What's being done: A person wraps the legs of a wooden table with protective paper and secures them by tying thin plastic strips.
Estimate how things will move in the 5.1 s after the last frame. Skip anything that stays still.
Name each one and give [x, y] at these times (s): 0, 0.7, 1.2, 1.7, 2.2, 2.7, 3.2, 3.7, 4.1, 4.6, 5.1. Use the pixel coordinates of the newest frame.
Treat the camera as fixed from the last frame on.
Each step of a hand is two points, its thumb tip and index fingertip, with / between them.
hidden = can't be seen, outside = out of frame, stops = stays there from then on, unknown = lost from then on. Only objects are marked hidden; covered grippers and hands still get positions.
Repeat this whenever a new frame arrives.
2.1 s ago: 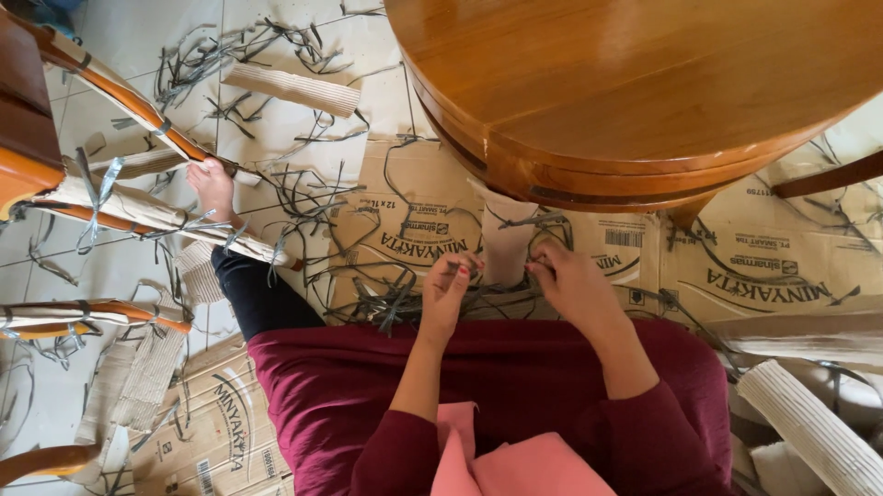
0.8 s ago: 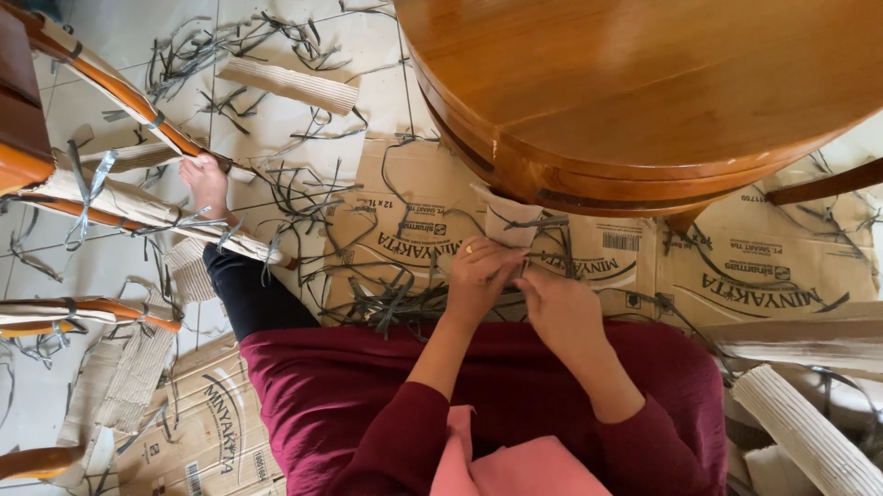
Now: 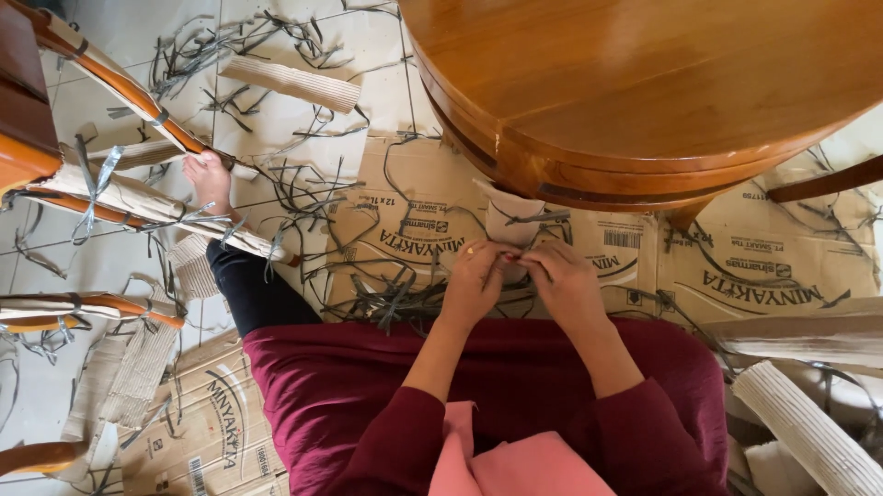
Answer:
thin grey plastic strip: [516, 258] [509, 264] [505, 262] [503, 244] [509, 249] [513, 247] [502, 255] [494, 242] [497, 245] [495, 249] [496, 260]
left hand: [509, 254]/[518, 253] [503, 254]/[513, 264] [456, 246]/[473, 248] [445, 221]/[455, 226] [502, 244]/[500, 242] [510, 250]/[505, 243] [502, 254]/[505, 259] [493, 242]/[481, 234] [493, 255]/[479, 226] [485, 257]/[471, 247] [492, 259]/[470, 239]
right hand: [524, 260]/[522, 259] [527, 266]/[517, 258] [519, 272]/[514, 277] [530, 252]/[530, 265] [528, 256]/[528, 267] [516, 275]/[522, 281] [508, 262]/[504, 250] stops

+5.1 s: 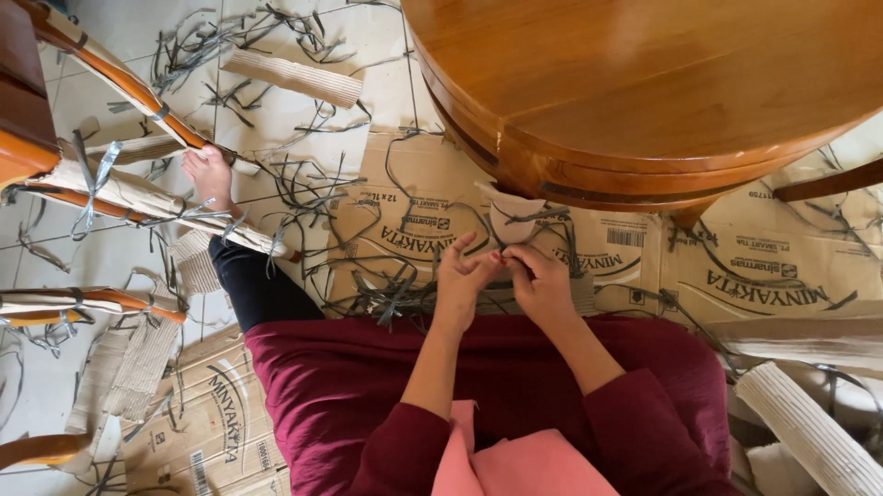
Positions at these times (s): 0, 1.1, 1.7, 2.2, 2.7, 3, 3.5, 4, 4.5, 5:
thin grey plastic strip: hidden hidden hidden hidden hidden [447, 294] [528, 302] [465, 329] [449, 288] [484, 321]
left hand: [495, 256]/[473, 236] [437, 263]/[426, 266] [443, 341]/[447, 318] [442, 343]/[441, 309] [445, 358]/[450, 324] [439, 356]/[448, 328] [443, 352]/[452, 328] [452, 362]/[456, 338] [450, 362]/[456, 343] [465, 324]/[471, 302]
right hand: [511, 257]/[505, 253] [527, 285]/[531, 286] [455, 297]/[447, 284] [445, 311]/[448, 318] [458, 309]/[454, 312] [463, 292]/[461, 293] [523, 284]/[515, 287] [469, 322]/[468, 326] [452, 284]/[453, 283] [489, 329]/[489, 324]

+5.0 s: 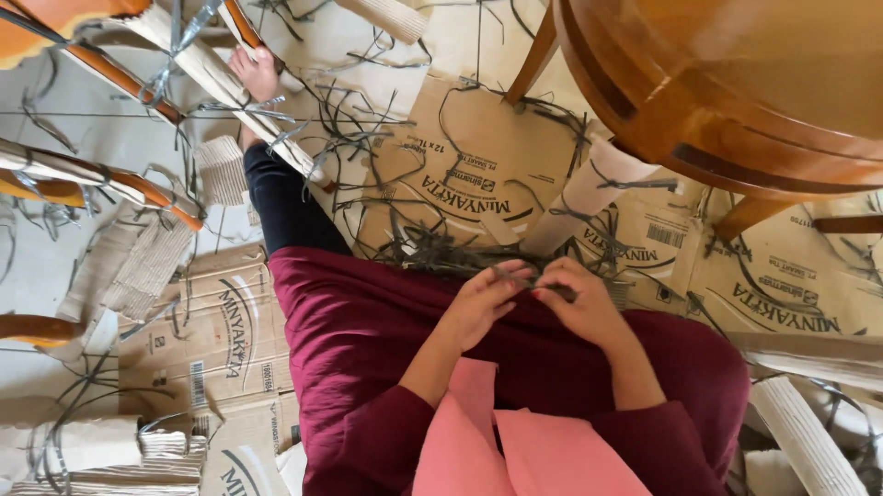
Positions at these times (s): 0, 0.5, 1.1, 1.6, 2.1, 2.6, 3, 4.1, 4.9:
thin grey plastic strip: [533, 282] [565, 273] [594, 276] [579, 242] [558, 230] [536, 256] [544, 269] [550, 267] [542, 258]
left hand: [515, 282]/[519, 262] [527, 261]/[539, 263] [532, 260]/[540, 258] [511, 222]/[502, 200] [527, 202]/[529, 203] [500, 240]/[500, 247] [524, 273]/[519, 272] [543, 256]/[555, 254] [542, 257]/[544, 249]
right hand: [536, 291]/[537, 287] [594, 272]/[602, 280] [657, 277]/[651, 275] [633, 214]/[624, 209] [599, 208]/[592, 205] [578, 243]/[583, 254] [578, 265]/[576, 275] [571, 302]/[572, 297] [553, 267]/[545, 264]

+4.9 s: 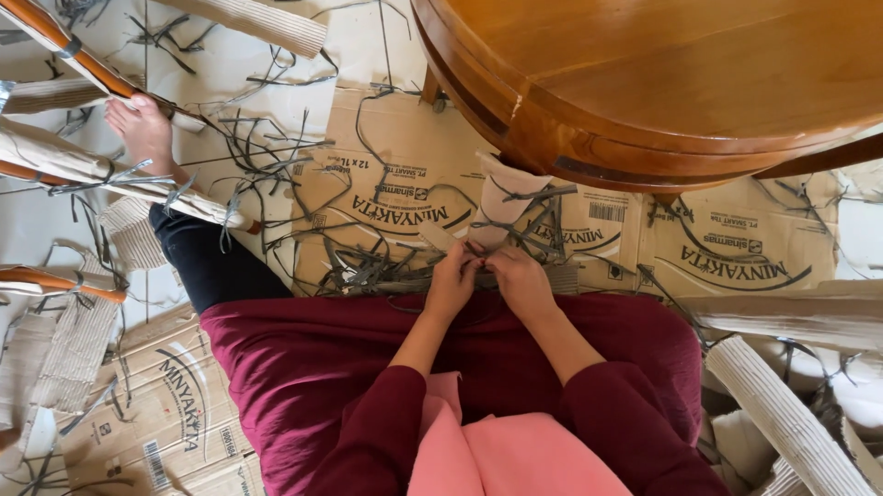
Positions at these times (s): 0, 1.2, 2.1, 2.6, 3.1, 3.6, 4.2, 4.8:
left hand: [480, 258]/[480, 249] [482, 270]/[484, 265] [466, 250]/[471, 255] [496, 255]/[485, 253] [498, 259]/[492, 251] [497, 262]/[490, 254] stops
right hand: [495, 264]/[487, 262] [489, 266]/[484, 263] [516, 241]/[509, 243] [515, 251]/[512, 249] [509, 261]/[504, 263] [513, 266]/[508, 264] [498, 257]/[492, 254] [493, 251]/[491, 249]

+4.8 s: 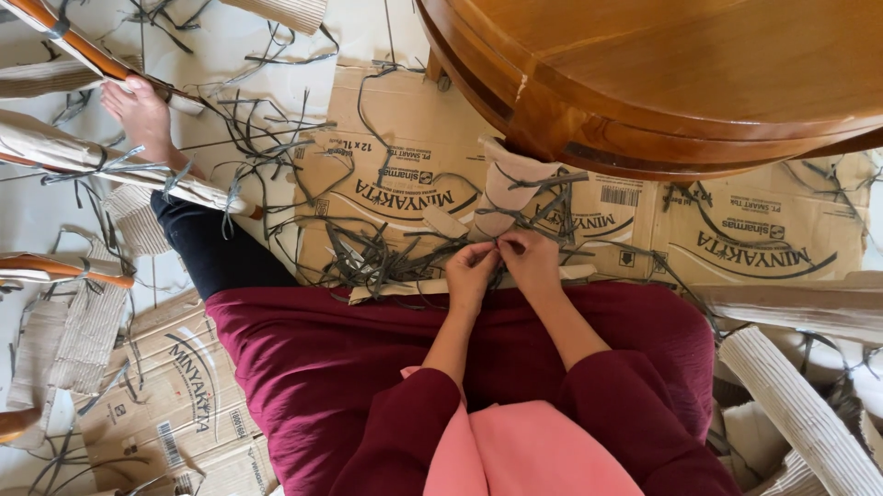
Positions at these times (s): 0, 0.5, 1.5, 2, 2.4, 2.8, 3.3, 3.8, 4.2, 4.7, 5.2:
round wooden table: [651, 72] [651, 72] [651, 72] [651, 72] [651, 72] [651, 72] [651, 72] outside outside [537, 1] outside
thin grey plastic strip: [497, 244] [495, 247] [500, 250] [496, 252] [497, 249] [494, 241] [465, 223] stops
beige protective paper wrap: [509, 189] [509, 189] [509, 189] [509, 189] [509, 189] [509, 189] [509, 189] [499, 179] [442, 136] [421, 144] [419, 157]
left hand: [500, 251]/[494, 244] [495, 253]/[491, 245] [495, 247]/[496, 246] [483, 239]/[486, 244] [476, 236]/[478, 242] [476, 239]/[474, 240] [488, 272]/[471, 239] [494, 282]/[480, 256] [478, 283]/[485, 259] [467, 274]/[472, 281] [392, 206]/[395, 183]
right hand: [501, 239]/[500, 237] [507, 245]/[497, 242] [502, 251]/[498, 248] [507, 244]/[508, 248] [516, 230]/[516, 234] [506, 228]/[515, 214] [489, 194]/[495, 190] [496, 191]/[498, 209] [419, 177]/[435, 181] [399, 175]/[413, 173] [437, 285]/[443, 263]

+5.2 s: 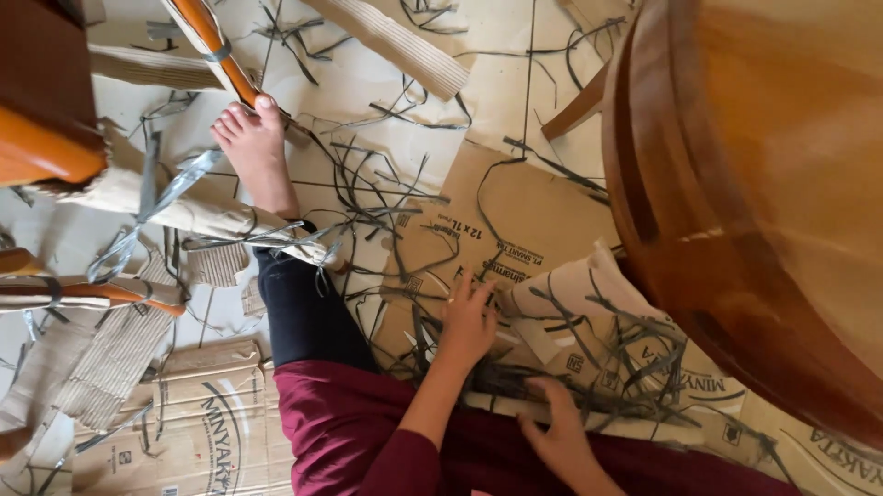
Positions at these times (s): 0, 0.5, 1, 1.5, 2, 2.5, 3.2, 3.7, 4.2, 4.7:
round wooden table: [759, 200] [759, 200] [759, 200] [759, 200] [759, 200] [759, 200] [727, 90] [851, 65] [836, 58] [762, 67]
left hand: [489, 308]/[496, 284] [430, 283]/[424, 250] [440, 349]/[459, 336] [545, 461]/[568, 470] [601, 452]/[625, 453] [667, 455]/[690, 457] [786, 474]/[757, 419] [794, 438]/[795, 373] [558, 407]/[539, 355] [548, 455]/[558, 407]
right hand: [518, 409]/[525, 382] [512, 391]/[507, 375] [516, 410]/[509, 388] [574, 439]/[549, 442] [660, 449]/[663, 387] [740, 374]/[756, 394] [726, 327]/[752, 334] [685, 356]/[720, 342] [657, 356]/[693, 329] [619, 328]/[646, 309]

